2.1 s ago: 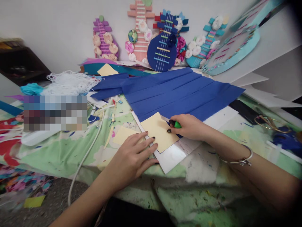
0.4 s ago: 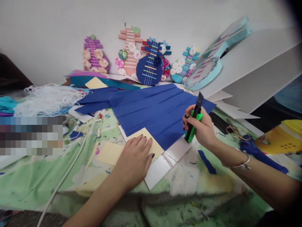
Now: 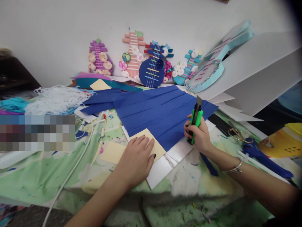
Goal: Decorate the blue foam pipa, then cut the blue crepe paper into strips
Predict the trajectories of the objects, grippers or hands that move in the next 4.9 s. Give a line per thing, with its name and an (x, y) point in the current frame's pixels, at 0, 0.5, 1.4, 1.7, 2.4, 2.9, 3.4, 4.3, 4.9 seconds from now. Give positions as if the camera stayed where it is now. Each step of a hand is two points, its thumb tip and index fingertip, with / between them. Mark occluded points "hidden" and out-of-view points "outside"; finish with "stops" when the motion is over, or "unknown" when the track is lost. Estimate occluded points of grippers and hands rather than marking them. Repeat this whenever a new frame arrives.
green and black utility knife: (195, 122) (192, 124) (185, 126) (176, 123) (181, 117) (181, 103) (173, 113) (174, 119) (174, 124)
right hand: (188, 127)/(189, 118) (186, 136)/(190, 114) (182, 136)/(180, 125) (177, 129)/(179, 133) (185, 130)/(174, 116) (178, 97)/(170, 99) (171, 109)/(164, 108) (153, 120)/(154, 118) (154, 122)/(153, 121)

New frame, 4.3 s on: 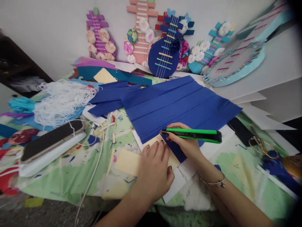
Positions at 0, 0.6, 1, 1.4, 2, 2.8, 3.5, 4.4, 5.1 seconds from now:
green and black utility knife: (193, 134) (191, 138) (191, 141) (190, 141) (188, 143) (189, 144) (189, 145) stops
right hand: (168, 132)/(169, 128) (168, 132)/(166, 129) (168, 134)/(165, 130) (167, 134)/(165, 131) (166, 135)/(163, 132) (167, 136)/(164, 133) (167, 136)/(164, 134) (168, 137)/(165, 135) (168, 138)/(164, 137)

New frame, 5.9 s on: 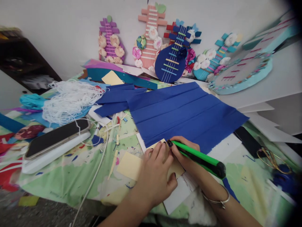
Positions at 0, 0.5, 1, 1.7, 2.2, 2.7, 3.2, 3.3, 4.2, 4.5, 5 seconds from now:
green and black utility knife: (197, 156) (198, 157) (198, 157) (198, 159) (199, 159) (198, 159) (199, 161) (200, 161) (201, 164) (201, 165) (203, 167)
left hand: (175, 174)/(174, 154) (174, 174)/(174, 153) (174, 174)/(174, 153) (174, 173)/(174, 153) (175, 174)/(173, 151) (176, 174)/(171, 148) unknown
right hand: (173, 145)/(171, 143) (174, 145)/(171, 144) (175, 146)/(172, 144) (175, 147)/(171, 144) (176, 146)/(172, 145) (176, 147)/(171, 145) (176, 148)/(172, 145) (177, 148)/(172, 146) (177, 150)/(172, 147) (178, 151)/(173, 148) (179, 152)/(174, 149)

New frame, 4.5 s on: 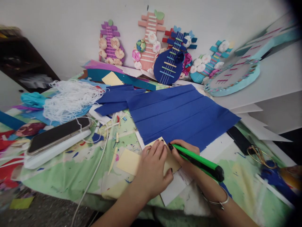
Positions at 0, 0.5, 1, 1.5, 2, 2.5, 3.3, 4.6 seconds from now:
green and black utility knife: (196, 160) (197, 161) (199, 162) (199, 162) (201, 165) (201, 165) (201, 165) (201, 170)
right hand: (174, 148)/(170, 145) (175, 149)/(171, 146) (176, 150)/(172, 146) (177, 150)/(172, 147) (178, 151)/(172, 148) (179, 152)/(173, 149) (178, 151)/(174, 146) (178, 154)/(174, 150)

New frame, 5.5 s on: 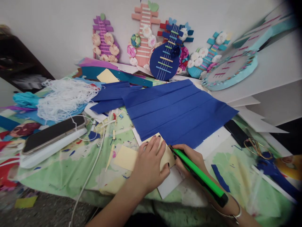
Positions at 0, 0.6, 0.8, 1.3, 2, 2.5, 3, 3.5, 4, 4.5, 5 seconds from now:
green and black utility knife: (197, 173) (198, 173) (199, 173) (199, 172) (200, 173) (201, 174) (201, 175) (202, 175) (202, 177) (203, 177) (204, 179)
right hand: (179, 157)/(174, 149) (180, 158)/(174, 150) (180, 158)/(175, 151) (181, 159)/(176, 152) (181, 160)/(176, 153) (180, 160)/(176, 153) (180, 161)/(177, 154) (181, 161)/(177, 154) (183, 162)/(178, 155) stops

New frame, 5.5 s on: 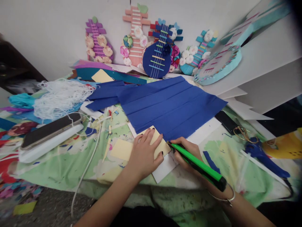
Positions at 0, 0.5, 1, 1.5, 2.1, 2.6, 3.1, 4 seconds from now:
green and black utility knife: (197, 162) (200, 164) (201, 166) (201, 168) (203, 169) (204, 169) (206, 170) (208, 170)
right hand: (178, 152)/(173, 146) (180, 153)/(174, 147) (180, 155)/(176, 148) (181, 156)/(176, 150) (182, 156)/(177, 151) (183, 157)/(178, 152) (183, 157)/(179, 153) (183, 158)/(181, 156)

